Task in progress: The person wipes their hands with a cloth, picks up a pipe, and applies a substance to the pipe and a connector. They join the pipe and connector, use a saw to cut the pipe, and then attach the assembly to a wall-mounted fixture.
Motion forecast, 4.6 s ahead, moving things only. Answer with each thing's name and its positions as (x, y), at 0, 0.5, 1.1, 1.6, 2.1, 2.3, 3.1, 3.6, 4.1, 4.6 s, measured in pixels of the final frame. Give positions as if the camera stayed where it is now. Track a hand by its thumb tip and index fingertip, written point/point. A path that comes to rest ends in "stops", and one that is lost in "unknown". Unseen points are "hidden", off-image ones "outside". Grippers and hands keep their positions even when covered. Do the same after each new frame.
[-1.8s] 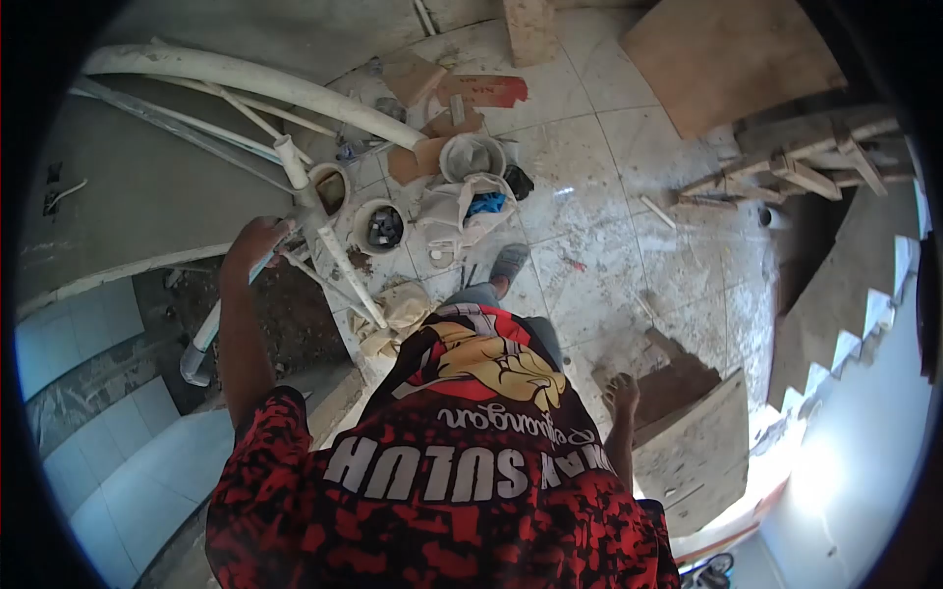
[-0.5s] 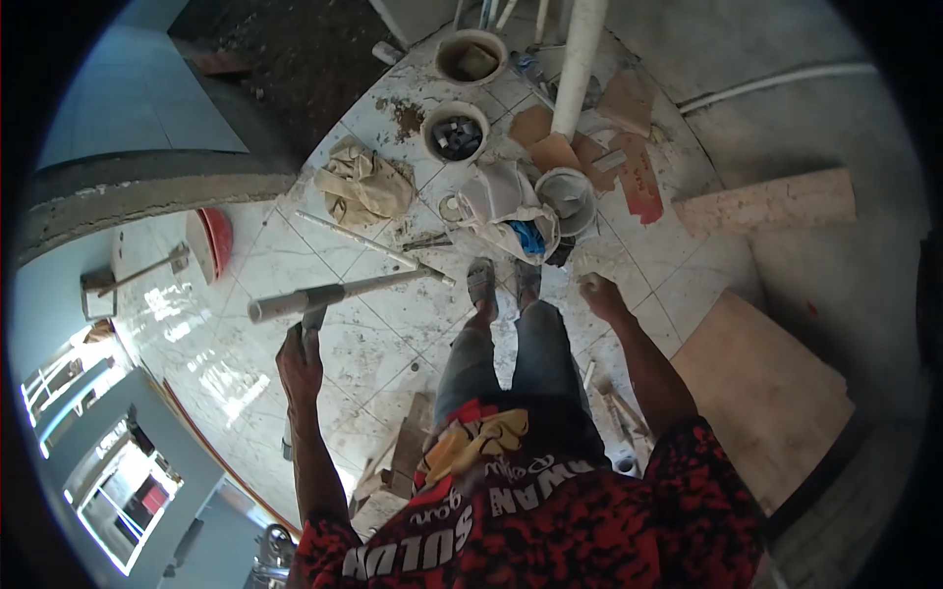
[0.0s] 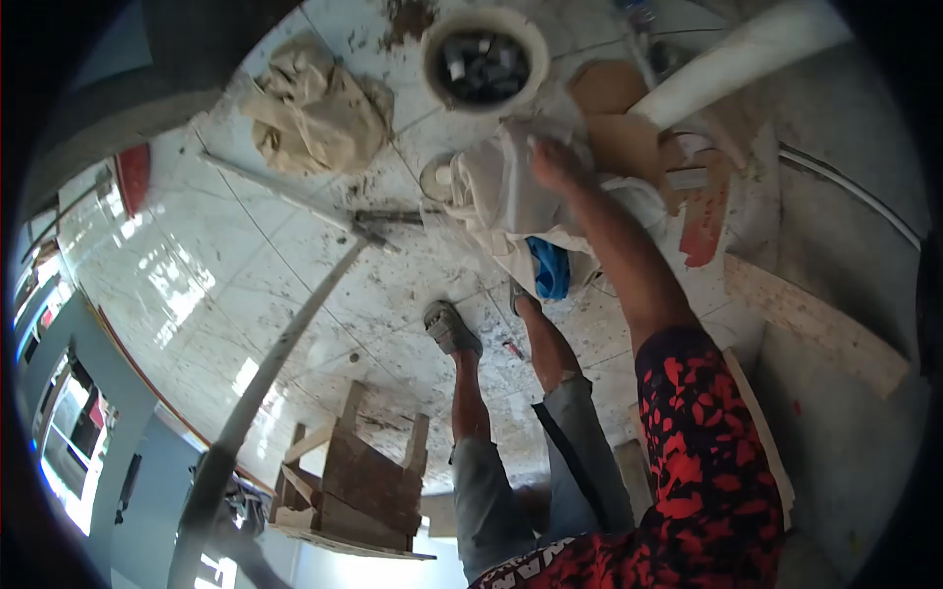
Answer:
white PVC pipe assembly with grey fittings: (236, 427) (252, 414) (238, 437) (232, 450) (227, 481) (232, 506) (230, 503) (227, 506) (225, 505) (230, 515)
thin hand saw blade: hidden hidden hidden (656, 225) outside hidden hidden (208, 582) (207, 536) (215, 531)
left hand: (219, 515)/(206, 504) (213, 521)/(202, 516) (212, 516)/(202, 512) (226, 507)/(222, 490) (238, 510)/(228, 492) (239, 522)/(231, 498) (240, 518)/(227, 489) (233, 519)/(232, 495) (227, 516)/(233, 499) (238, 529)/(232, 502)
right hand: (534, 154)/(536, 149) (498, 118)/(504, 110) (557, 161)/(556, 167) (670, 257)/(668, 257) outside unknown

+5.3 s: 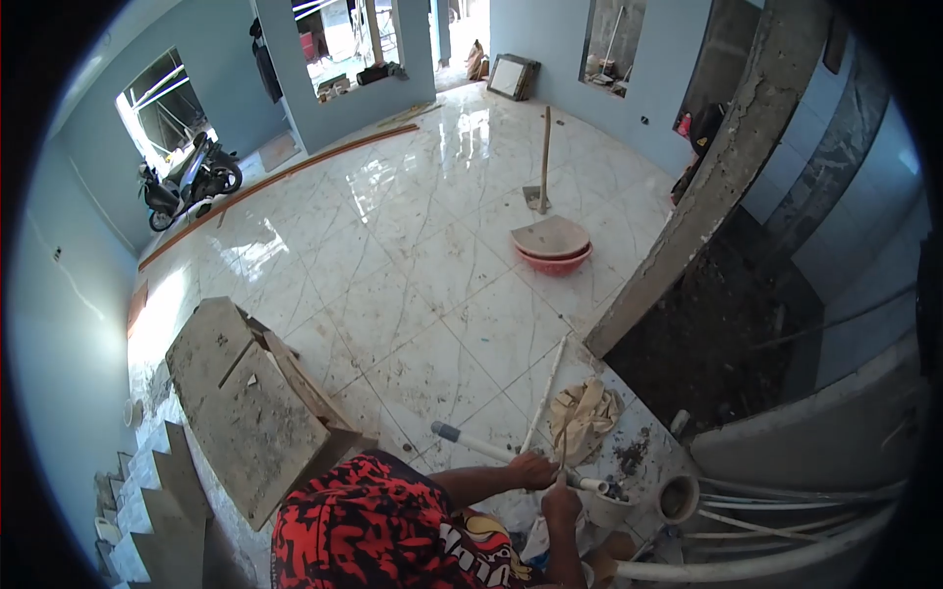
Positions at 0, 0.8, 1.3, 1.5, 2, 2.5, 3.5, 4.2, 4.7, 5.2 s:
thin hand saw blade: (564, 449) (564, 447) (564, 461) (553, 480) (555, 475) (557, 482) (554, 484) (559, 476) (560, 465) (569, 459)
right hand: (551, 495)/(563, 479) (556, 477)/(555, 473) (559, 481)/(563, 475) (559, 497)/(560, 491) (551, 492)/(551, 489) (558, 501)/(558, 498) (554, 503)/(554, 500) (555, 503)/(552, 499) (552, 502)/(554, 493) (558, 502)/(561, 491)

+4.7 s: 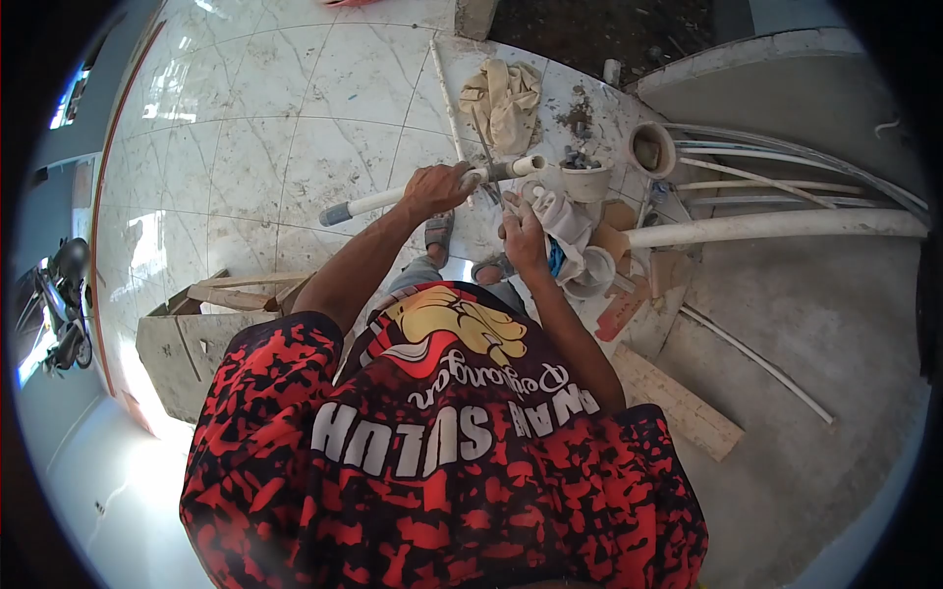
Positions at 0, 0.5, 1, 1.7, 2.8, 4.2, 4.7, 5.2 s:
thin hand saw blade: (489, 165) (494, 152) (511, 163) (487, 190) (492, 193) (503, 194) (503, 180) (504, 178)
left hand: (477, 180)/(460, 178) (482, 175)/(466, 172) (484, 174)/(471, 169) (480, 179)/(461, 175) (473, 175)/(455, 174) (475, 185)/(481, 171) (478, 183)/(486, 169) (482, 183)/(490, 167)
right hand: (508, 213)/(504, 200) (514, 210)/(510, 194) (522, 233)/(521, 218) (501, 242)/(500, 225) (501, 250)/(497, 233) (517, 247)/(513, 229) (516, 239)/(513, 219) (518, 239)/(515, 217)

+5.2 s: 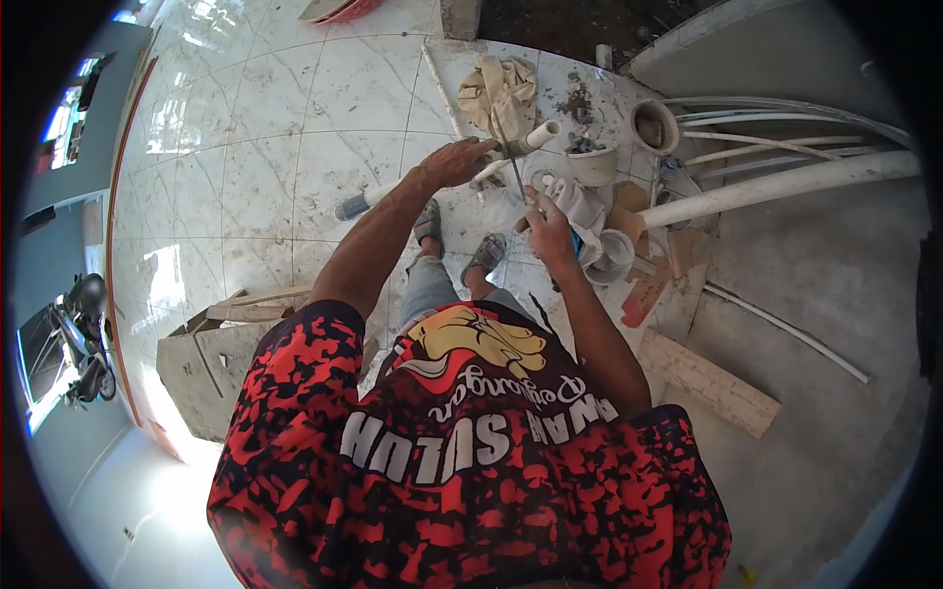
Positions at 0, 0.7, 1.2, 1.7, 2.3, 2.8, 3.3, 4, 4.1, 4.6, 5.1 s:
thin hand saw blade: (508, 152) (487, 166) (487, 164) (486, 159) (482, 141) (474, 134) (481, 156) (486, 146) (484, 148) (486, 145) (471, 122)
left hand: (488, 162)/(493, 145) (476, 158)/(465, 160) (475, 154)/(464, 159) (477, 152)/(467, 157) (483, 153)/(472, 158) (479, 159)/(469, 162) (476, 157)/(468, 158) (477, 153)/(469, 155) (477, 153)/(468, 154) (482, 150)/(472, 152) (478, 155)/(468, 159)
right hand: (529, 210)/(524, 190) (506, 206)/(503, 198) (504, 204)/(501, 200) (506, 193)/(504, 193) (498, 166)/(497, 171) (487, 158)/(487, 160) (493, 181)/(493, 184) (499, 173)/(498, 174) (496, 179)/(494, 179) (496, 172)/(497, 174) (491, 165)/(490, 170)

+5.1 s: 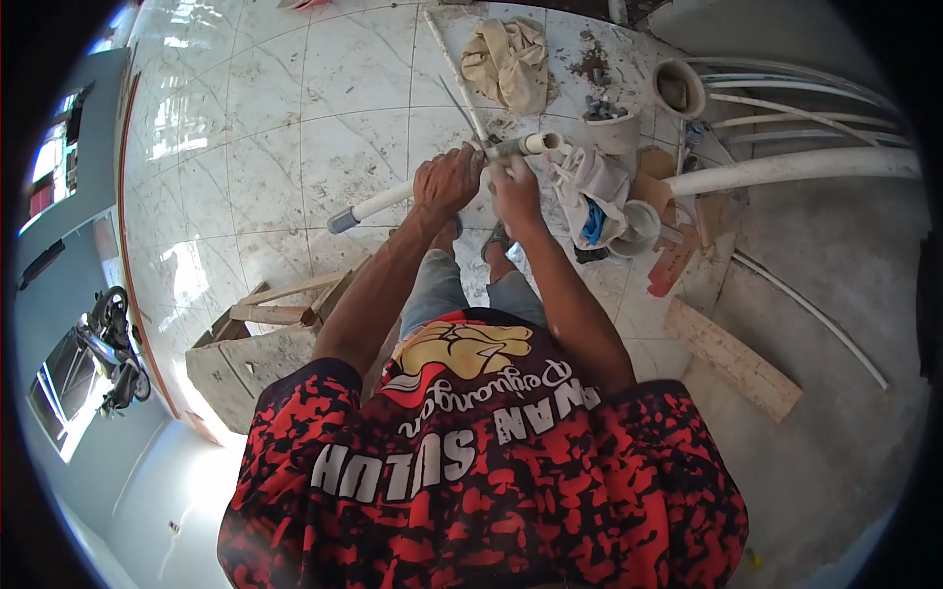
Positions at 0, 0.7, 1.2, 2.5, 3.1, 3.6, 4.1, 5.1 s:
white PVC pipe assembly with grey fittings: (488, 152) (485, 153) (479, 152) (464, 145) (468, 148) (473, 148) (472, 145) (478, 139)
thin hand saw blade: (466, 118) (471, 114) (478, 144) (462, 133) (465, 126) (475, 142) (477, 150) (487, 153)
left hand: (477, 157)/(467, 161) (478, 157)/(468, 160) (473, 153)/(462, 156) (447, 150)/(441, 149) (456, 158)/(449, 156) (459, 158)/(456, 157) (456, 153)/(455, 155) (464, 150)/(458, 148)
right hand: (493, 167)/(493, 171) (488, 164)/(491, 165) (490, 175)/(492, 179) (473, 173)/(478, 174) (474, 161)/(478, 163) (485, 170)/(489, 174) (487, 170)/(491, 173) (498, 173)/(501, 176)

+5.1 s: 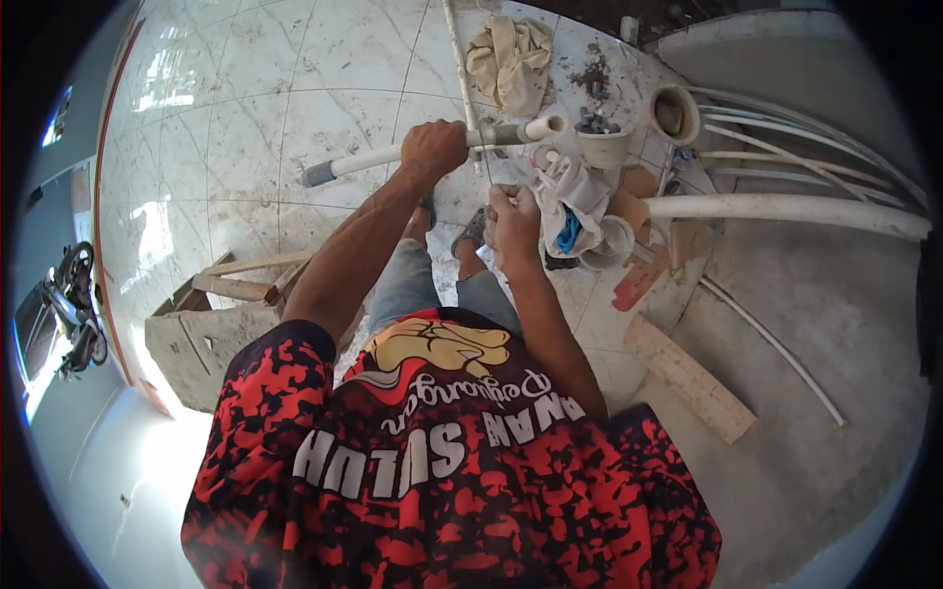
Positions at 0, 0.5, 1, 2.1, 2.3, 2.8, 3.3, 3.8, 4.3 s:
white PVC pipe assembly with grey fittings: (476, 137) (478, 143) (486, 154) (487, 146) (481, 150) (481, 150) (484, 151) (482, 151) (490, 151)
thin hand saw blade: (485, 153) (480, 122) (480, 137) (489, 130) (488, 157) (485, 134) (490, 148) (493, 158) (498, 134)
left hand: (460, 146)/(454, 143) (464, 151)/(458, 150) (463, 159)/(459, 159) (467, 161)/(462, 160) (462, 153)/(460, 154) (464, 150)/(460, 150) (467, 154)/(461, 154) stops

